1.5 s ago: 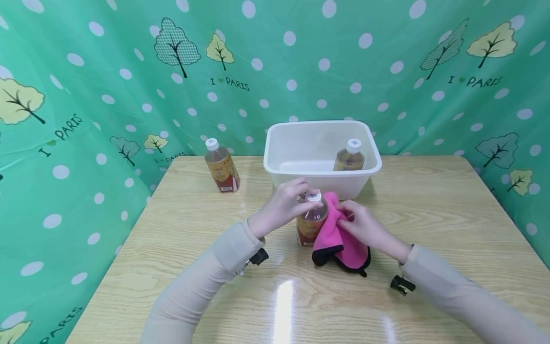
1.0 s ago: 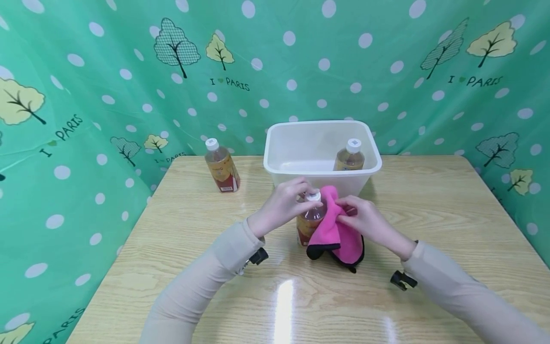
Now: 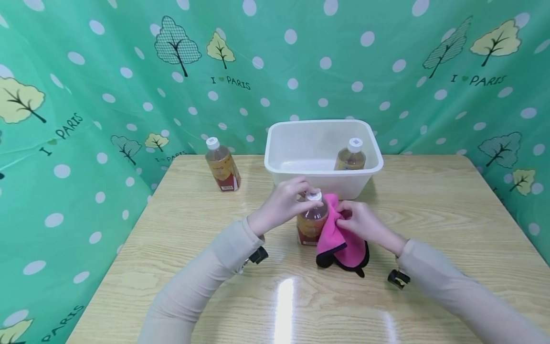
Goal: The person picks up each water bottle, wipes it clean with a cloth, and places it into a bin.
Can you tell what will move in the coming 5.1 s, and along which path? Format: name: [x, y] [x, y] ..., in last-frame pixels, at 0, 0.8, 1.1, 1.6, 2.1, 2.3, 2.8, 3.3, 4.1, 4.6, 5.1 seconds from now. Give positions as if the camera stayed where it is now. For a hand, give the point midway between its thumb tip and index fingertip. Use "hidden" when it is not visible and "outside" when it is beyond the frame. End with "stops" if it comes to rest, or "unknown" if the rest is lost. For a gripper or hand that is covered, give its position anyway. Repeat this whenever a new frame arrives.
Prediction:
pink cloth with black trim: [342, 239] [346, 246] [348, 245] [351, 244] [352, 245] [352, 245] [353, 245] [350, 238] [339, 236] [343, 243] [346, 251]
right hand: [334, 221] [334, 226] [341, 226] [350, 225] [352, 226] [351, 226] [351, 225] [353, 220] [339, 215] [336, 222] [334, 228]

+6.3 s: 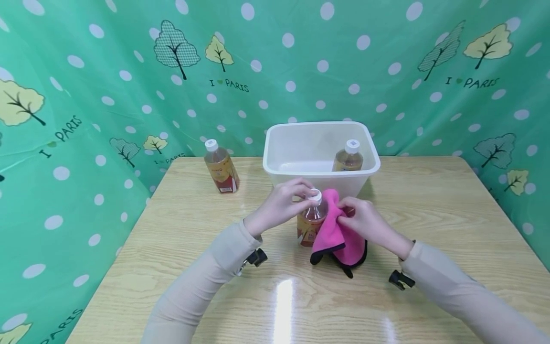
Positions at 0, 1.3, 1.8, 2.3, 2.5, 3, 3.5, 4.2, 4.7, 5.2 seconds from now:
pink cloth with black trim: [338, 236] [342, 250] [337, 236] [337, 239] [340, 244] [343, 250] [345, 250] [350, 248] stops
right hand: [336, 216] [333, 226] [336, 215] [335, 218] [334, 222] [332, 228] [336, 225] [352, 227] stops

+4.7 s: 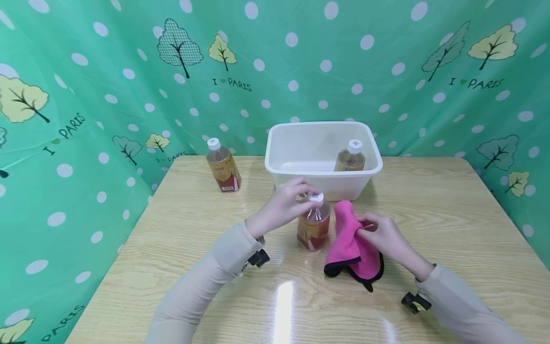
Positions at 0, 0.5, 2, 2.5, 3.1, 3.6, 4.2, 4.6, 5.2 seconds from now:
pink cloth with black trim: [352, 248] [352, 249] [339, 245] [344, 256] [340, 245] [339, 237] [341, 247] [345, 256] [340, 251]
right hand: [355, 227] [354, 228] [337, 225] [333, 232] [337, 224] [337, 216] [335, 228] [332, 232] [335, 228]

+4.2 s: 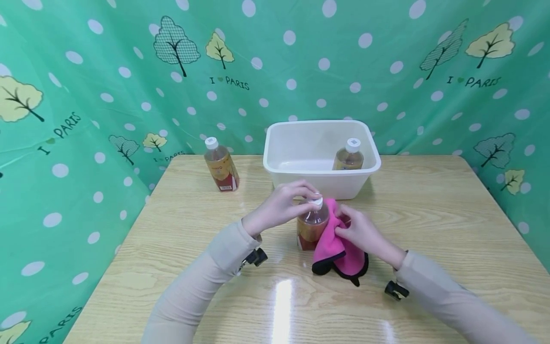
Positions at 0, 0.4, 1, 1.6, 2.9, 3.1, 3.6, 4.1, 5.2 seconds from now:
pink cloth with black trim: [339, 246] [343, 255] [339, 250] [338, 238] [341, 259] [341, 258] [344, 257] [352, 255] [352, 254]
right hand: [333, 227] [331, 231] [334, 227] [333, 214] [330, 234] [330, 234] [342, 234] [355, 234] [356, 235]

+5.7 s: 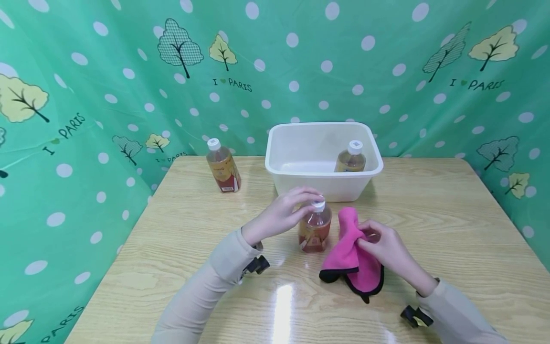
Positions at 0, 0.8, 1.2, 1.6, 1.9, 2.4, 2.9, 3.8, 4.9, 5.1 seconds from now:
pink cloth with black trim: [352, 256] [346, 257] [339, 248] [341, 239] [340, 239] [341, 251] [343, 258] [343, 238] [343, 260] [341, 255]
right hand: [356, 237] [341, 234] [338, 227] [337, 215] [337, 219] [337, 232] [334, 234] [337, 214] [333, 236] [334, 232]

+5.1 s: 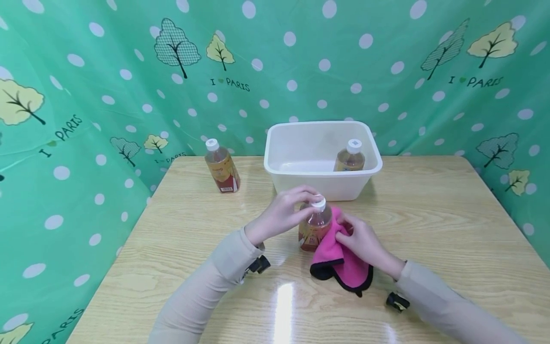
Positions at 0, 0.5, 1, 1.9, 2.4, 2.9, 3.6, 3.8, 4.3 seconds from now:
tea bottle with white cap: [314, 226] [310, 228] [312, 228] [314, 227] [314, 227] [315, 227] [309, 204] [307, 189] [307, 159]
pink cloth with black trim: [340, 254] [339, 242] [337, 239] [343, 259] [344, 258] [352, 258] stops
left hand: [319, 207] [318, 208] [319, 208] [319, 208] [318, 207] [318, 207] [312, 175] [310, 156] [313, 116]
right hand: [334, 232] [336, 216] [336, 216] [332, 233] [339, 234] [352, 236] [356, 238] stops

